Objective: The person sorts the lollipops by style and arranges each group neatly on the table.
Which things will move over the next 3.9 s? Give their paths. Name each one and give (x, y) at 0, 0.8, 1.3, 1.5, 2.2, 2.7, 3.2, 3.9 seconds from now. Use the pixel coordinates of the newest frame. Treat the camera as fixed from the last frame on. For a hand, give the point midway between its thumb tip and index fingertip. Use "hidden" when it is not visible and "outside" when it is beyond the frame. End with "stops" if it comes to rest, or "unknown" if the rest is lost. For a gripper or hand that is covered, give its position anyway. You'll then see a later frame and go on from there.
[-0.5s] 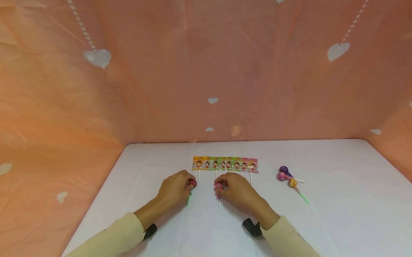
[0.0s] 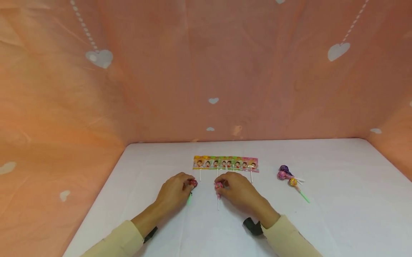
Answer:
pink lollipop with white stick: (218, 189) (212, 186) (210, 177) (207, 184) (204, 186) stops
right hand: (213, 188) (208, 183) (205, 176) (202, 181) (199, 184) stops

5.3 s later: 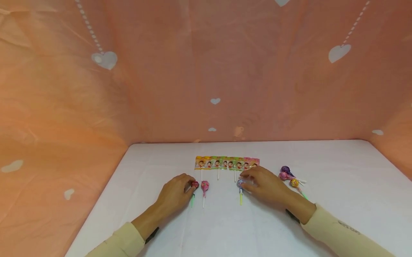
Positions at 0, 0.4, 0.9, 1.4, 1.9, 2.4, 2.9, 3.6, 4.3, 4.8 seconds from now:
blue lollipop with yellow stick: (241, 186) (241, 187) (241, 187) (241, 186) (241, 184) (239, 184) (233, 186) (223, 185) (215, 188) (216, 188)
right hand: (238, 181) (238, 183) (237, 183) (238, 184) (238, 182) (235, 182) (230, 183) (219, 181) (211, 186) (214, 183)

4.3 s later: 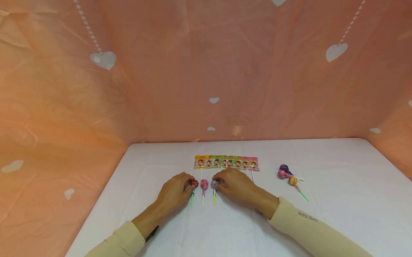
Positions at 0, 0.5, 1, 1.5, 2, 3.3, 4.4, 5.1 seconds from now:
purple lollipop with white stick: (286, 170) (286, 170) (286, 170) (285, 169) (285, 168) (299, 156) (277, 167) (254, 173)
right hand: (210, 185) (213, 182) (237, 180) (278, 165) (281, 169) (294, 155) (273, 164) (251, 170)

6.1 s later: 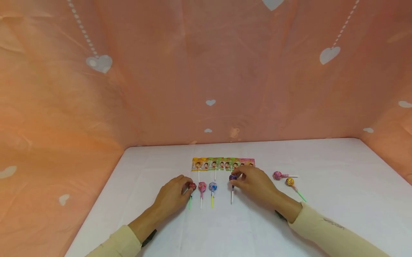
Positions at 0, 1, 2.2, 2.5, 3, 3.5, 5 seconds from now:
purple lollipop with white stick: (233, 181) (225, 189) stops
right hand: (228, 180) (221, 187) (243, 181) (270, 172) (272, 174) (268, 174) (268, 176)

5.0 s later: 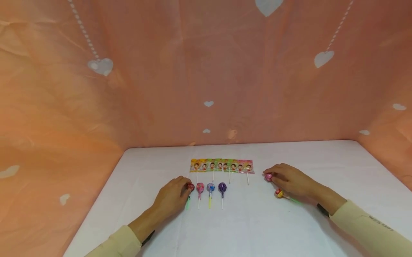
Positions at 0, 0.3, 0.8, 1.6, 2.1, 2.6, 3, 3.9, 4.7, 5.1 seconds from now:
pink lollipop with white stick: (270, 178) (270, 177) (272, 176) (271, 172) (264, 176) (253, 181) (246, 183) (238, 188) (233, 190) (233, 189)
right hand: (265, 177) (267, 177) (268, 174) (266, 171) (260, 174) (250, 179) (243, 179) (234, 185) (229, 187) (229, 187)

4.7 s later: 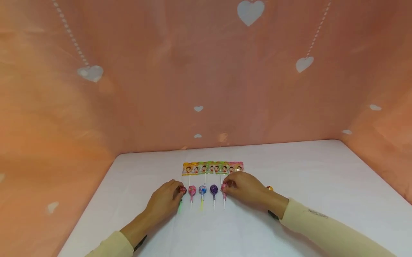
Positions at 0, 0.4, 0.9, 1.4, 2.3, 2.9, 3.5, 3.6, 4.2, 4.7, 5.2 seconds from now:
orange lollipop with green stick: (270, 189) (270, 189) hidden hidden (270, 190) (269, 191) (269, 190) (269, 190) (266, 186) (253, 186) (242, 187)
right hand: (221, 188) (221, 188) (225, 185) (249, 184) (267, 189) (265, 190) (265, 189) (266, 189) (262, 185) (249, 185) (238, 185)

